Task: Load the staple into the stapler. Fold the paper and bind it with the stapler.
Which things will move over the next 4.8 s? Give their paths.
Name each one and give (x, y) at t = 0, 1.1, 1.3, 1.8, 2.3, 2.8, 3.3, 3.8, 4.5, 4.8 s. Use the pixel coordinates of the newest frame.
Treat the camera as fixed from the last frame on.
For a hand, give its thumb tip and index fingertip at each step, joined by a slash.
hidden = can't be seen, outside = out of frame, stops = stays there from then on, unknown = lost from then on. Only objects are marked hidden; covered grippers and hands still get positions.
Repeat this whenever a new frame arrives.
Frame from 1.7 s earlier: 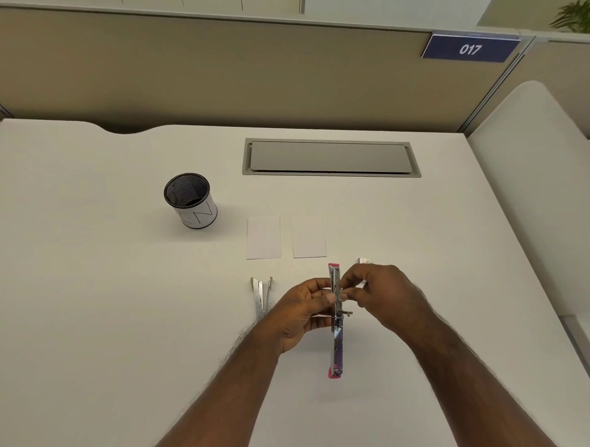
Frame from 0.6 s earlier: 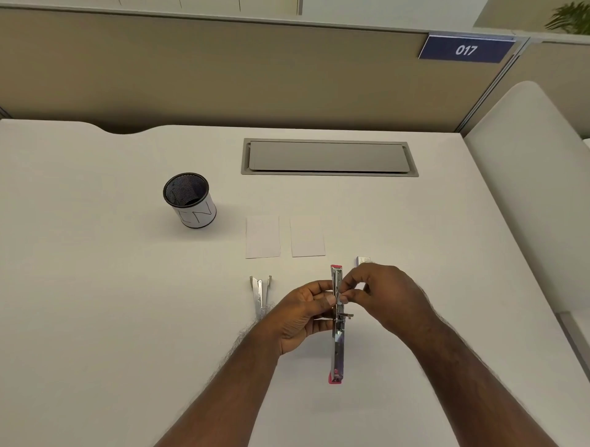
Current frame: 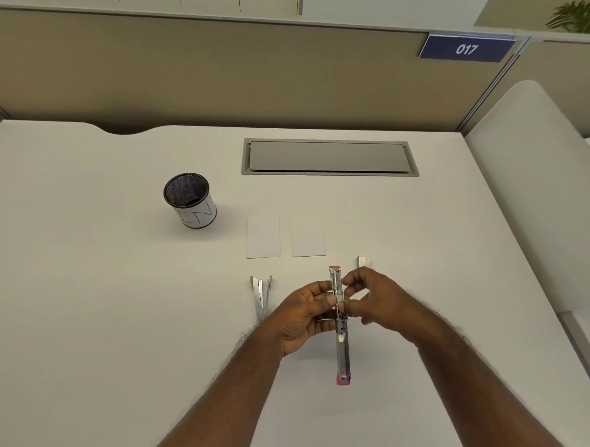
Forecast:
pink-tipped metal stapler: (340, 324) (341, 322) (334, 310) (341, 317) (328, 296) (338, 295) (332, 302) (332, 300) (320, 301) (315, 304)
left hand: (338, 300)/(342, 289) (338, 295)/(342, 285) (327, 286)/(333, 272) (337, 293)/(344, 281) (318, 277)/(321, 267) (335, 295)/(339, 284) (332, 307)/(332, 290) (323, 298)/(329, 300) (308, 282)/(304, 256) (317, 253)/(306, 222)
right hand: (337, 305)/(341, 285) (344, 272)/(344, 277) (339, 306)/(346, 294) (344, 286)/(339, 282) (334, 341)/(333, 318) (347, 288)/(340, 280) (336, 294)/(323, 293) (327, 292)/(327, 294) (311, 297)/(319, 303) (301, 303)/(319, 298)

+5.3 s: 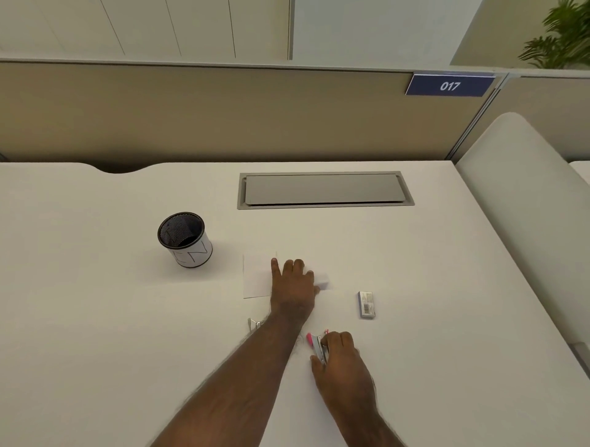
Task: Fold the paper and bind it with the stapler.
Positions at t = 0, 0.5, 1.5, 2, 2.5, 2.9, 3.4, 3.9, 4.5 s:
pink-tipped metal stapler: (319, 347) (323, 361) (323, 361) (323, 361) (323, 361) (323, 361) (323, 361) (320, 350) (339, 334)
small white paper sheet: (318, 279) (310, 272) (299, 323) (300, 322) (297, 338) (299, 345) (301, 342) (283, 326) (286, 329)
left hand: (316, 285)/(307, 274) (293, 275)/(301, 274) (287, 292)/(303, 289) (303, 314)/(308, 291) (296, 296)/(306, 299) (298, 298)/(309, 303) (293, 302)/(301, 299) (274, 308)/(284, 304) (276, 306)/(279, 298)
right hand: (312, 350)/(322, 335) (328, 302)/(336, 292) (328, 326)/(304, 300) (322, 303)/(320, 295) (318, 313)/(317, 306) (319, 312)/(319, 311) (320, 316)/(320, 316) (307, 358)/(331, 334) (334, 339)/(331, 326)

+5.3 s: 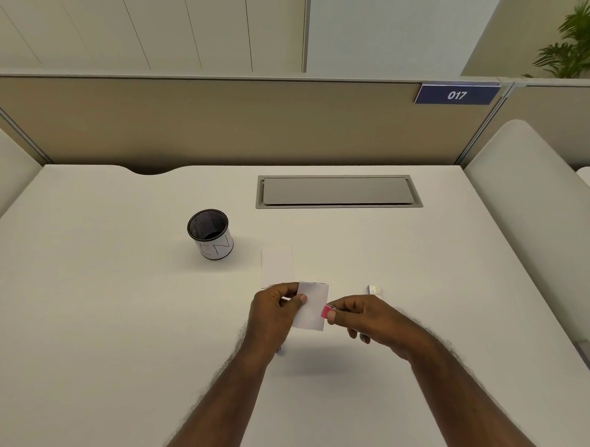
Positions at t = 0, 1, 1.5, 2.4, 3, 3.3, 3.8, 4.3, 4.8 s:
pink-tipped metal stapler: (330, 313) (326, 315) (338, 328) (344, 349) stops
small white paper sheet: (311, 305) (322, 316) (303, 295) (316, 224) (328, 160) (311, 168) (317, 187) (320, 184) (326, 179)
left hand: (303, 295)/(305, 287) (313, 302)/(318, 295) (293, 301)/(292, 290) (297, 219)/(308, 222) (330, 188)/(337, 176) (288, 168)/(315, 170) (311, 180)/(322, 173) (306, 170)/(331, 170) (298, 172)/(279, 149)
right hand: (325, 311)/(323, 317) (320, 310)/(325, 319) (327, 323)/(340, 325) (325, 230)/(322, 234) (319, 204)/(318, 177) (345, 171)/(364, 138) (335, 177)/(321, 180) (357, 174)/(326, 183) (350, 175)/(337, 172)

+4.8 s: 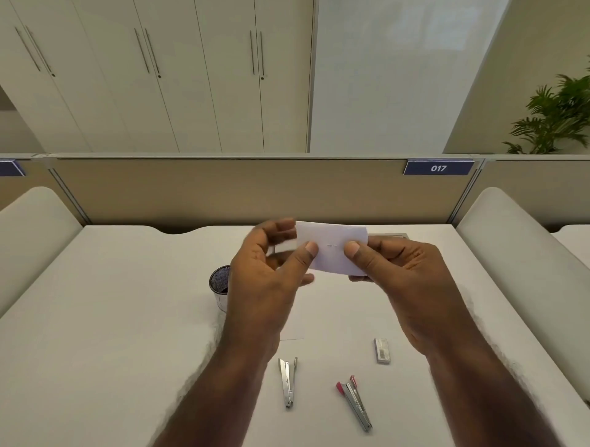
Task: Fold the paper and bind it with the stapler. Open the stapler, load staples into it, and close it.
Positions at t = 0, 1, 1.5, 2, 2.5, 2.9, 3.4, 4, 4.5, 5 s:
small white paper sheet: (332, 248) (278, 309) (254, 289) (223, 281) hidden hidden hidden hidden hidden hidden
left hand: (312, 243)/(299, 227) (261, 299)/(272, 298) (231, 320)/(221, 301) (232, 339)/(224, 326) (233, 338)/(225, 324) (229, 338)/(222, 323) (266, 387)/(258, 366) (282, 390)/(292, 379) (283, 380)/(290, 368) (286, 366)/(294, 366)
right hand: (348, 247)/(339, 244) (293, 302)/(290, 303) (271, 286)/(267, 283) (234, 271)/(233, 276) (226, 279)/(234, 283) (240, 294)/(241, 284) (288, 400)/(309, 362) (288, 386)/(288, 387) (291, 381)/(296, 367) (290, 375)/(293, 374)

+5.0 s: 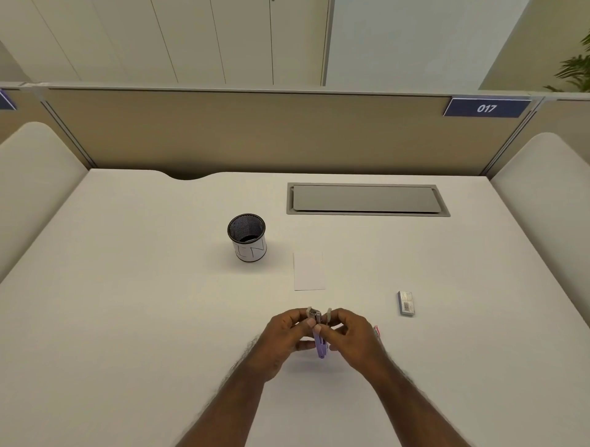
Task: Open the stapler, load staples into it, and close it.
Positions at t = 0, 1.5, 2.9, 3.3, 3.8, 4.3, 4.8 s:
silver metal stapler: (319, 332) (316, 315) (314, 330) (317, 338) (317, 333) (309, 325) (316, 335)
left hand: (313, 316)/(321, 317) (292, 300)/(295, 296) (308, 291)/(321, 286) (311, 300)/(324, 294) (310, 296)/(323, 288) (303, 290)/(315, 283) (314, 297)/(326, 290)
right hand: (317, 324)/(320, 324) (336, 294)/(335, 285) (315, 292)/(305, 280) (318, 308)/(313, 307) (316, 315)/(319, 308) (311, 333)/(313, 324) (318, 313)/(313, 309)

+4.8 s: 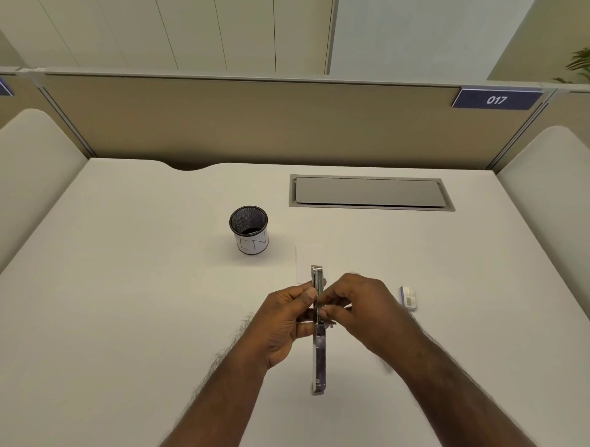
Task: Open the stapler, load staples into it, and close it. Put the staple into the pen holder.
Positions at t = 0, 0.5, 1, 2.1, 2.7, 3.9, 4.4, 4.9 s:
silver metal stapler: (319, 329) (322, 344) (321, 350) (310, 348) (317, 340) stops
small strip of staples: hidden hidden hidden (326, 321) (329, 316) (262, 239) (247, 224) hidden
left hand: (317, 291)/(329, 285) (320, 307)/(331, 307) (319, 312)/(332, 315) (305, 321)/(309, 328) (306, 318)/(306, 328) (260, 296)/(253, 272) (257, 285)/(247, 264) (257, 287)/(247, 267)
right hand: (321, 308)/(316, 304) (324, 320)/(323, 326) (322, 324)/(318, 321) (328, 326)/(327, 323) (333, 322)/(329, 315) (263, 239)/(262, 237) (249, 223)/(248, 224) (253, 220)/(252, 222)

